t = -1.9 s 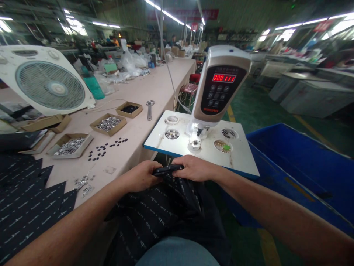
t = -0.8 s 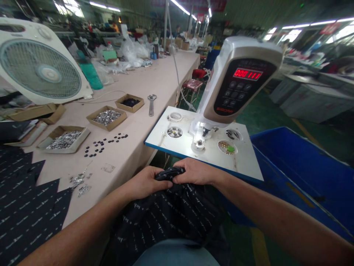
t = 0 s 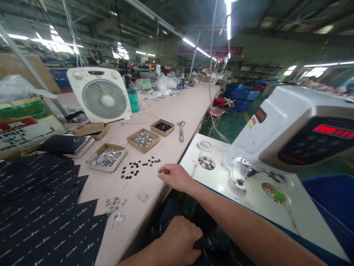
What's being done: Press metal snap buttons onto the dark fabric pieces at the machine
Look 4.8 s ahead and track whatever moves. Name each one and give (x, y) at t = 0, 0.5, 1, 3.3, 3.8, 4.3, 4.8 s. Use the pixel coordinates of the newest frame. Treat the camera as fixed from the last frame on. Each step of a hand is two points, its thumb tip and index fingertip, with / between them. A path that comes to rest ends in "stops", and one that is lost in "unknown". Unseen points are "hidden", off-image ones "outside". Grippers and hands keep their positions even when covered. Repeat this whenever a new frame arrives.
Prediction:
dark patterned fabric piece: (207, 248) (208, 262) (201, 257) outside outside outside outside
black snap button: (159, 160) hidden hidden hidden hidden outside outside
left hand: (198, 251)/(196, 244) (196, 258)/(210, 251) (196, 258)/(214, 253) unknown
right hand: (160, 175)/(159, 175) (151, 166)/(152, 167) (150, 167)/(150, 168) outside/(224, 265) outside outside/(226, 258) outside/(225, 258)

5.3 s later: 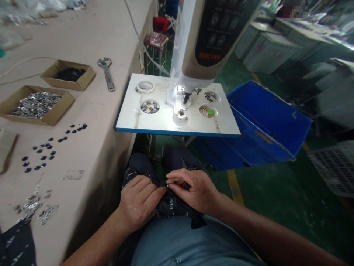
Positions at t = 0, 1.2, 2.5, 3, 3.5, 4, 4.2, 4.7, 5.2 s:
dark patterned fabric piece: (170, 205) (171, 203) (154, 214) (171, 200) (190, 183) (191, 160) (190, 152) (190, 138) (189, 139)
left hand: (162, 201)/(165, 191) (159, 191)/(164, 188) (163, 193)/(158, 195) (170, 189)/(167, 190) (194, 167)/(187, 169) (197, 133)/(191, 134) (192, 122)/(188, 124) (189, 109)/(186, 112) (188, 109)/(185, 112)
right hand: (172, 186)/(166, 179) (176, 191)/(165, 180) (168, 186)/(159, 174) (173, 184)/(163, 174) (193, 167)/(182, 153) (194, 129)/(188, 129) (190, 118)/(188, 124) (187, 106)/(189, 111) (185, 107)/(185, 110)

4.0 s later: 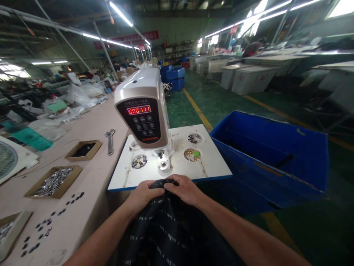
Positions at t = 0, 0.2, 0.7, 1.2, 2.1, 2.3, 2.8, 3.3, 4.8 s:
dark patterned fabric piece: (163, 225) (165, 211) (169, 191) (170, 192) (172, 184) (173, 186) (171, 185) (170, 184) (165, 184)
left hand: (166, 191)/(166, 190) (164, 177)/(164, 177) (164, 162)/(164, 164) (163, 162)/(165, 163) (156, 163)/(161, 159) (156, 165)/(162, 160) (161, 165)/(162, 161) (160, 164)/(161, 162) (157, 163)/(157, 164)
right hand: (165, 185)/(164, 184) (164, 172)/(166, 176) (164, 158)/(168, 162) (163, 159)/(166, 161) (165, 158)/(164, 161) (165, 158)/(164, 160) (167, 160)/(164, 155) (166, 163)/(165, 162) (168, 162)/(165, 162)

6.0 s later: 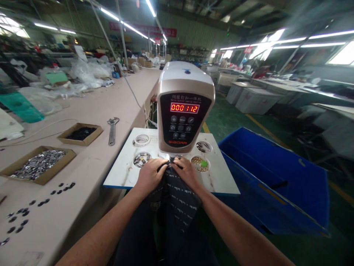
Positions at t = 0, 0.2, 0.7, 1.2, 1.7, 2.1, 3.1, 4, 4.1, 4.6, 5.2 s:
dark patterned fabric piece: (176, 194) (175, 196) (177, 198) (174, 196) (168, 195) (169, 196) (166, 200) outside outside outside outside
left hand: (166, 166)/(168, 162) (166, 167)/(168, 165) (165, 167)/(167, 165) (168, 172)/(167, 166) (165, 169)/(166, 170) (165, 169)/(166, 169) (160, 176)/(163, 171) (130, 263)/(141, 257) outside/(127, 262) outside outside
right hand: (170, 164)/(169, 166) (170, 164)/(171, 168) (168, 166)/(171, 167) (167, 163)/(171, 168) (167, 161)/(169, 167) (168, 161)/(169, 166) (168, 173)/(166, 166) (136, 253)/(130, 253) outside/(123, 245) outside/(106, 249) outside

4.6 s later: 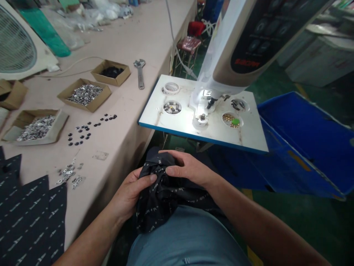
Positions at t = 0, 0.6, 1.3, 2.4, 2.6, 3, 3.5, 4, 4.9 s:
dark patterned fabric piece: (163, 196) (167, 195) (171, 196) (185, 198) (177, 194) (164, 199) (160, 203) (180, 197) (175, 189)
left hand: (157, 176)/(161, 172) (163, 181)/(162, 172) (167, 185)/(164, 172) (169, 184)/(167, 190) (163, 183)/(165, 184) (155, 192)/(158, 184) (150, 195)/(163, 187) (165, 196)/(172, 200) (160, 196)/(173, 194)
right hand: (165, 170)/(158, 157) (169, 176)/(169, 169) (171, 179)/(166, 169) (175, 183)/(169, 166) (179, 188)/(172, 174) (181, 200)/(173, 200) (178, 207)/(169, 208) (208, 131)/(202, 133) (209, 110)/(210, 111)

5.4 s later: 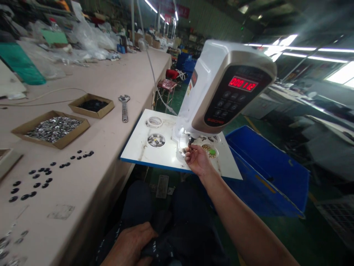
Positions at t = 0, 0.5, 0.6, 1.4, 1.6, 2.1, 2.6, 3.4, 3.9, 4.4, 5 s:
dark patterned fabric piece: (159, 244) (154, 240) (156, 245) (162, 242) (163, 241) (158, 250) outside (142, 252) (122, 239) (123, 239) (127, 234)
left hand: (146, 256)/(160, 249) (149, 252)/(153, 246) (147, 254)/(154, 247) (140, 260)/(157, 248) (140, 257)/(157, 247) (143, 259)/(157, 252) (147, 265)/(161, 257) outside/(158, 265) (155, 244)/(157, 241) (158, 246)/(158, 241) (160, 244)/(160, 240)
right hand: (191, 146)/(193, 147) (190, 145)/(191, 145) (190, 146)/(191, 145) (191, 145)/(188, 143) (190, 145)/(188, 143) (177, 176)/(173, 175) (169, 256)/(162, 254) (113, 212)/(109, 214) (91, 152)/(89, 151) (97, 158)/(95, 159) (98, 158)/(96, 157)

